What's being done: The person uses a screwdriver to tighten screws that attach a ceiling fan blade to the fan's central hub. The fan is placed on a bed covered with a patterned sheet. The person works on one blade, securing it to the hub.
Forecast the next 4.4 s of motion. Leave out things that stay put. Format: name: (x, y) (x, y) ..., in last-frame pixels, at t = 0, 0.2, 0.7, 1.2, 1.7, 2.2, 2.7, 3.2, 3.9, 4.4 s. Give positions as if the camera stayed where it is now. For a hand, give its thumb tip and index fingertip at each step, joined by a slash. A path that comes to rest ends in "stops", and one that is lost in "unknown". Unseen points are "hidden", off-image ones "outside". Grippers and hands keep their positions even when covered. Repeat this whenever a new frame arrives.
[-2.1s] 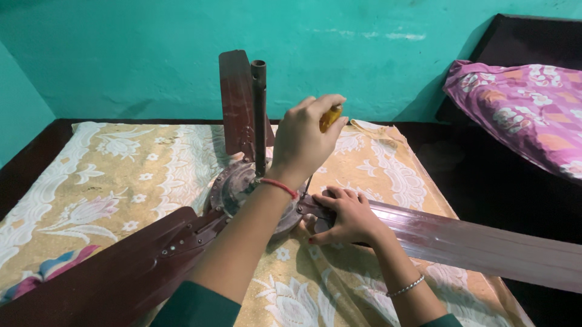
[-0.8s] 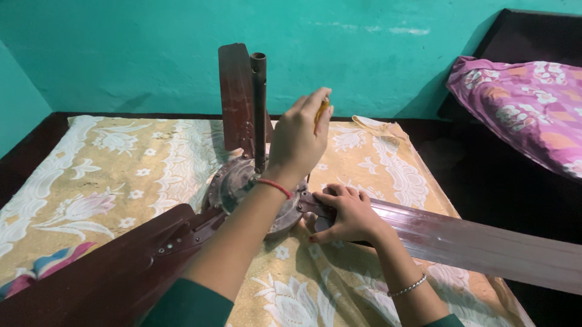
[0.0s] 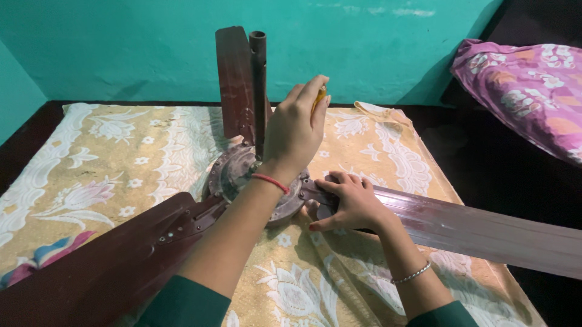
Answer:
yellow-handled screwdriver: (317, 105) (315, 111) (304, 128) (259, 151) (268, 151) (272, 155) (242, 159) (148, 175) outside outside
small dark screw: hidden (305, 177) (311, 182) (311, 175) (311, 170) (313, 175) (295, 173) (229, 188) (127, 190) (106, 172)
left hand: (327, 97)/(325, 78) (327, 99)/(326, 79) (316, 122)/(316, 98) (255, 145)/(245, 127) (278, 154)/(266, 142) (282, 157)/(273, 141) (254, 146)/(245, 125) (131, 153)/(140, 134) outside outside
right hand: (315, 235)/(318, 183) (315, 234)/(318, 183) (320, 186)/(313, 179) (342, 180)/(341, 173) (318, 177)/(320, 175) (319, 178)/(321, 174) (299, 176)/(303, 170) (238, 194)/(230, 185) (134, 191)/(131, 185) (113, 170)/(106, 168)

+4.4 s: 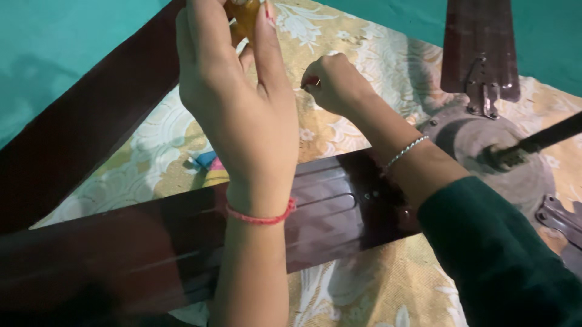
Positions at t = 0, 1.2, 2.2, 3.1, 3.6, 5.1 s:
yellow-handled screwdriver: (244, 18) (258, 44) (422, 86) outside outside outside
small dark screw: (304, 87) (318, 109) stops
maroon ceiling fan: (491, 163) (491, 163) (486, 166) (483, 180) (478, 178) (478, 178)
glossy maroon fan blade: (571, 238) (571, 238) outside outside outside outside
left hand: (262, 26)/outside (271, 25)/(260, 27) (398, 57)/(373, 32) outside outside outside
right hand: (310, 88)/(304, 83) (327, 113)/(324, 101) (556, 232)/outside (573, 307)/outside (559, 293)/(572, 205) (566, 288)/outside

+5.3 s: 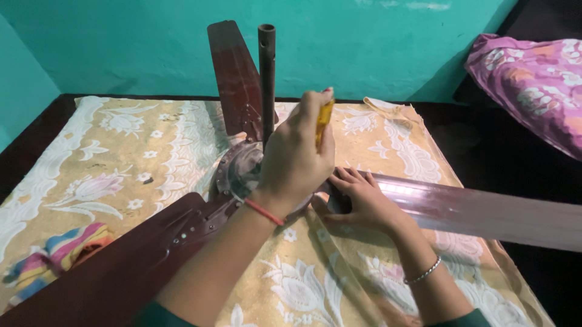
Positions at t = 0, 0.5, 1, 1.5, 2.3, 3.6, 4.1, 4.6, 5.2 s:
yellow-handled screwdriver: (322, 129) (327, 125) (323, 130) (321, 132) (324, 130) (327, 130) (323, 136) (329, 129) (333, 111)
glossy maroon fan blade: (468, 212) (483, 213) (492, 216) (479, 214) (468, 215) (470, 214) (473, 212) (467, 210) (471, 215)
left hand: (335, 121)/(327, 92) (335, 118)/(340, 86) (334, 118)/(336, 85) (331, 121)/(336, 90) (339, 118)/(343, 96) (340, 119)/(345, 92) (332, 102)/(333, 86) (346, 109)/(348, 92) (350, 100)/(348, 84)
right hand: (324, 219)/(324, 172) (336, 222)/(338, 178) (332, 220)/(326, 176) (332, 218)/(325, 173) (349, 208)/(342, 183) (354, 192)/(346, 193) (355, 198)/(340, 202) (349, 195)/(332, 193) (346, 194)/(328, 194)

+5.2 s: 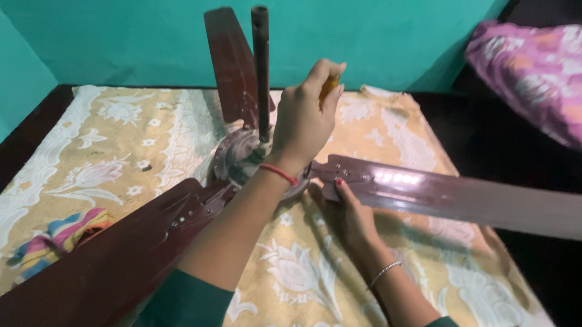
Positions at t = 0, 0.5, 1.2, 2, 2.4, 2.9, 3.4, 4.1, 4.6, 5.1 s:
yellow-handled screwdriver: (326, 95) (330, 106) (318, 101) (321, 103) (319, 104) (325, 105) (327, 102) (328, 103) (322, 108) (326, 101)
left hand: (342, 85)/(339, 69) (344, 96)/(338, 84) (328, 102)/(328, 62) (330, 107)/(331, 67) (335, 105)/(328, 71) (341, 95)/(336, 72) (340, 90)/(335, 76) (343, 82)/(342, 74) (339, 85)/(338, 76) (343, 91)/(344, 73)
right hand: (340, 180)/(323, 181) (337, 181)/(327, 183) (341, 184)/(330, 185) (341, 184)/(332, 189) (339, 184)/(327, 184) (339, 183)/(330, 186) stops

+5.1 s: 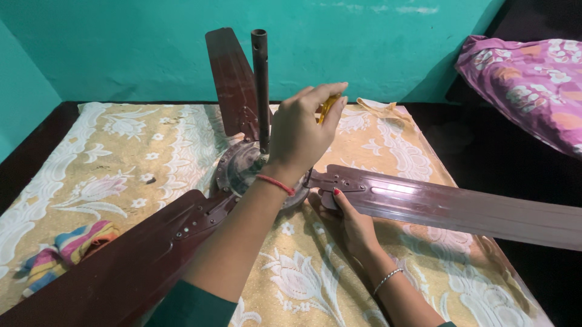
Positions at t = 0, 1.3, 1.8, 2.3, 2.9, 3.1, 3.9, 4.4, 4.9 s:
left hand: (343, 101)/(344, 84) (339, 103)/(342, 73) (333, 104)/(341, 75) (340, 110)/(344, 81) (336, 109)/(339, 72) (339, 110)/(337, 73) (341, 101)/(336, 81) (345, 102)/(334, 83) (337, 102)/(341, 74)

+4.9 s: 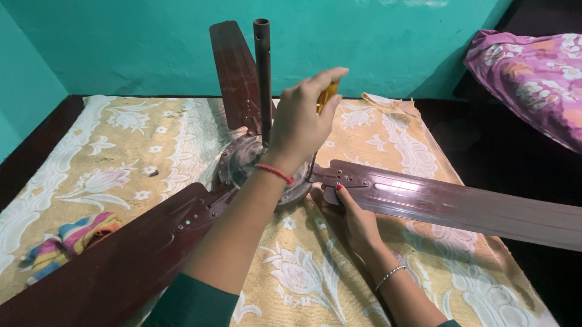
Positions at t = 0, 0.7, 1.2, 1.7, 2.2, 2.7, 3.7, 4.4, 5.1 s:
yellow-handled screwdriver: (325, 104) (320, 110) (327, 113) (324, 134) (330, 129) (327, 124) (320, 132) (327, 131) (317, 125)
glossy maroon fan blade: (462, 206) (464, 219) (442, 225) stops
left hand: (339, 96)/(343, 67) (330, 96)/(334, 65) (342, 101)/(350, 69) (338, 90)/(340, 86) (355, 99)/(347, 93) (350, 90)/(344, 86) (347, 103)/(343, 94) (349, 96)/(346, 89) (336, 92)/(335, 83)
right hand: (342, 189)/(330, 193) (343, 190)/(331, 193) (327, 197)/(323, 223) (314, 154)/(317, 152) (313, 161)/(318, 159) (313, 166)/(313, 164) (313, 147)/(317, 150) (319, 147)/(324, 142) (309, 146)/(314, 145)

